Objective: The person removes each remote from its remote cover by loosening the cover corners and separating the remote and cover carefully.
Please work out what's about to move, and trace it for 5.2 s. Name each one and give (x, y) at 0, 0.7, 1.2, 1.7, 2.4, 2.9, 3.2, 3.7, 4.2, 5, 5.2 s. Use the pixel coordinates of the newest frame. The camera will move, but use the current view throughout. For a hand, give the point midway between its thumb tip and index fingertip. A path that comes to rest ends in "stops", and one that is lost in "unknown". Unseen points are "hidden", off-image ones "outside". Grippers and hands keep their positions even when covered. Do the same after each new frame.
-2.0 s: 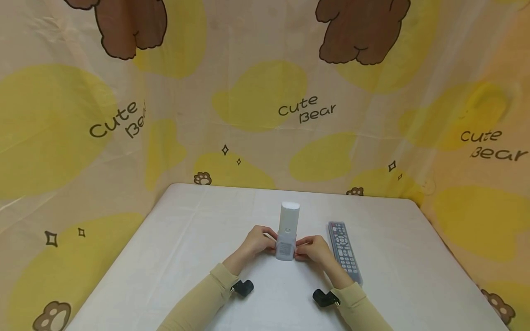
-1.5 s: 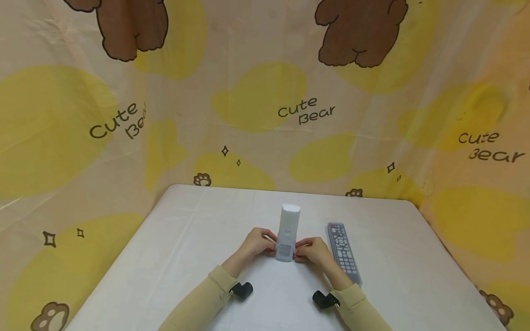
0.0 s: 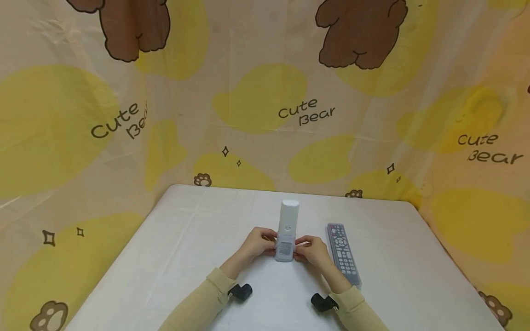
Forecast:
right hand: (292, 248) (294, 235) (297, 215) (294, 213) (298, 209) (302, 207) (303, 208) (303, 209) (304, 207) stops

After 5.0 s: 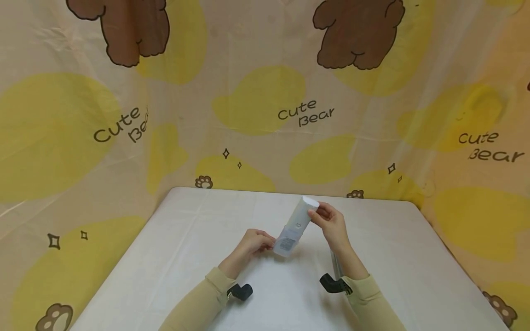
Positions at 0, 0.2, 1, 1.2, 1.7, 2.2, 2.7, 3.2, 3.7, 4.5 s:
white remote control: (296, 225) (297, 226) (288, 225) (288, 224) (288, 225) (289, 224) (287, 227) (285, 230) (283, 229) (277, 233)
translucent silicone remote cover: (287, 243) (287, 242) (278, 240) (277, 238) (272, 231) (269, 226) (266, 223) (265, 222) (264, 220) (260, 220)
left hand: (271, 244) (271, 244) (266, 238) (266, 236) (264, 226) (260, 222) (256, 219) (254, 218) (252, 215) (245, 212)
right hand: (307, 208) (308, 209) (298, 211) (297, 211) (300, 218) (302, 221) (299, 229) (297, 230) (296, 232) (290, 245)

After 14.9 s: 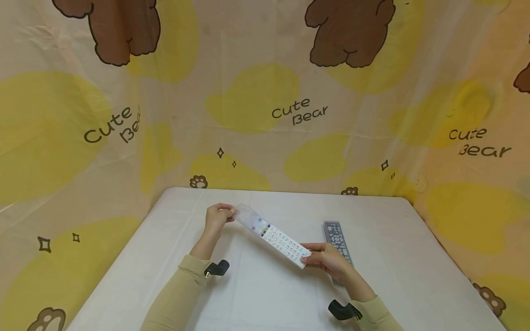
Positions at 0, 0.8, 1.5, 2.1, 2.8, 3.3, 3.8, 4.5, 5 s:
white remote control: (281, 242) (281, 242) (283, 244) (283, 244) (284, 244) (285, 245) (289, 244) (295, 242) (297, 242)
translucent silicone remote cover: (250, 219) (248, 218) (248, 219) (246, 219) (245, 219) (244, 219) (243, 219) (231, 221) (235, 222)
left hand: (231, 210) (230, 210) (229, 210) (228, 211) (226, 211) (225, 211) (223, 211) (214, 209) (217, 208)

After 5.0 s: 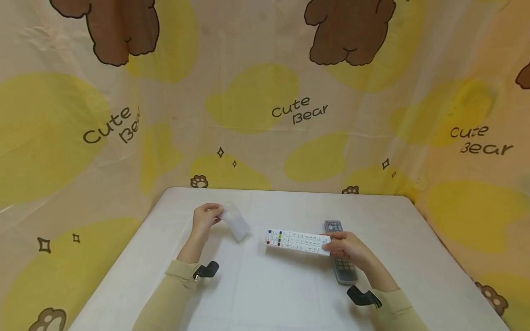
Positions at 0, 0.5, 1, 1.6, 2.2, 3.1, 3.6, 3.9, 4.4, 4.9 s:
white remote control: (298, 242) (297, 252) (296, 251) (293, 249) (289, 235) (288, 240) (285, 240) (284, 242) (279, 246) (275, 246)
translucent silicone remote cover: (235, 222) (235, 222) (238, 224) (244, 229) (243, 228) (250, 235) stops
left hand: (217, 208) (220, 207) (227, 207) (233, 211) (231, 212) (244, 218) (247, 221) (246, 222) stops
right hand: (319, 241) (315, 231) (305, 224) (304, 223) (308, 226) (296, 253) (292, 254) (291, 255) (284, 261) (279, 262)

